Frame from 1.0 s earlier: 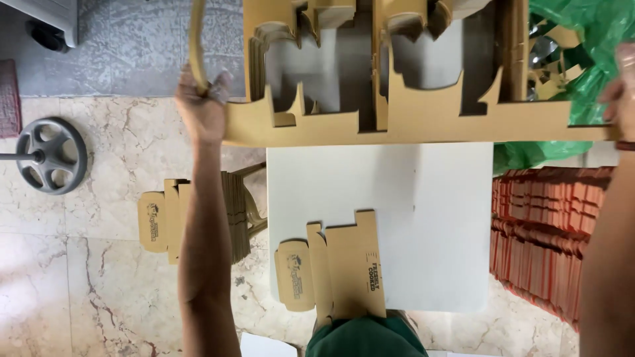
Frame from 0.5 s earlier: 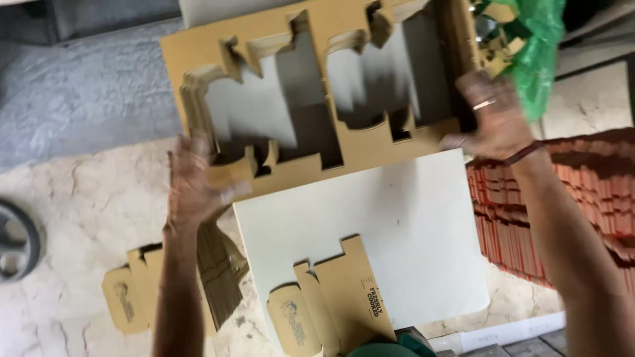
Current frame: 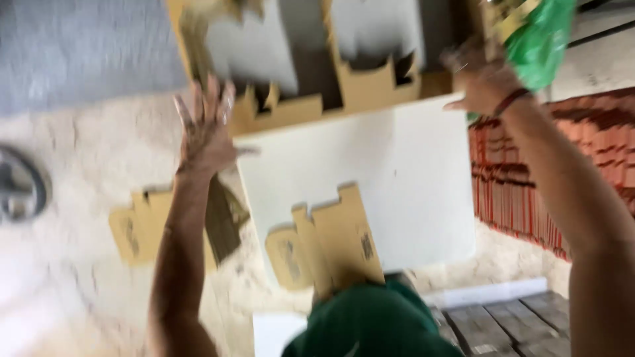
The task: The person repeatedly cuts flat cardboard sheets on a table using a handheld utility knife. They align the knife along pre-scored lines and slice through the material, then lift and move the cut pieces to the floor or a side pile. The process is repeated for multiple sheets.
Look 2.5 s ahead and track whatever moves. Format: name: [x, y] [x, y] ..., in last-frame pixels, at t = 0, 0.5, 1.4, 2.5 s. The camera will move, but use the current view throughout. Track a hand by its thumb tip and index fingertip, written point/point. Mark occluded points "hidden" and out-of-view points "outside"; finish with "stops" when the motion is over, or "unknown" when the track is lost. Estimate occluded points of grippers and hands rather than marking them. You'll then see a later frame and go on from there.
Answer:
printed brown cardboard box blank: [325, 248] [327, 250] [147, 262] [159, 235]
left hand: [240, 138]/[230, 85] [304, 277]/[270, 266] [79, 296]/[64, 281] [165, 307]/[152, 301]
right hand: [434, 103]/[445, 56] [355, 257]/[368, 230] [205, 245]/[206, 234] [113, 187]/[115, 174]

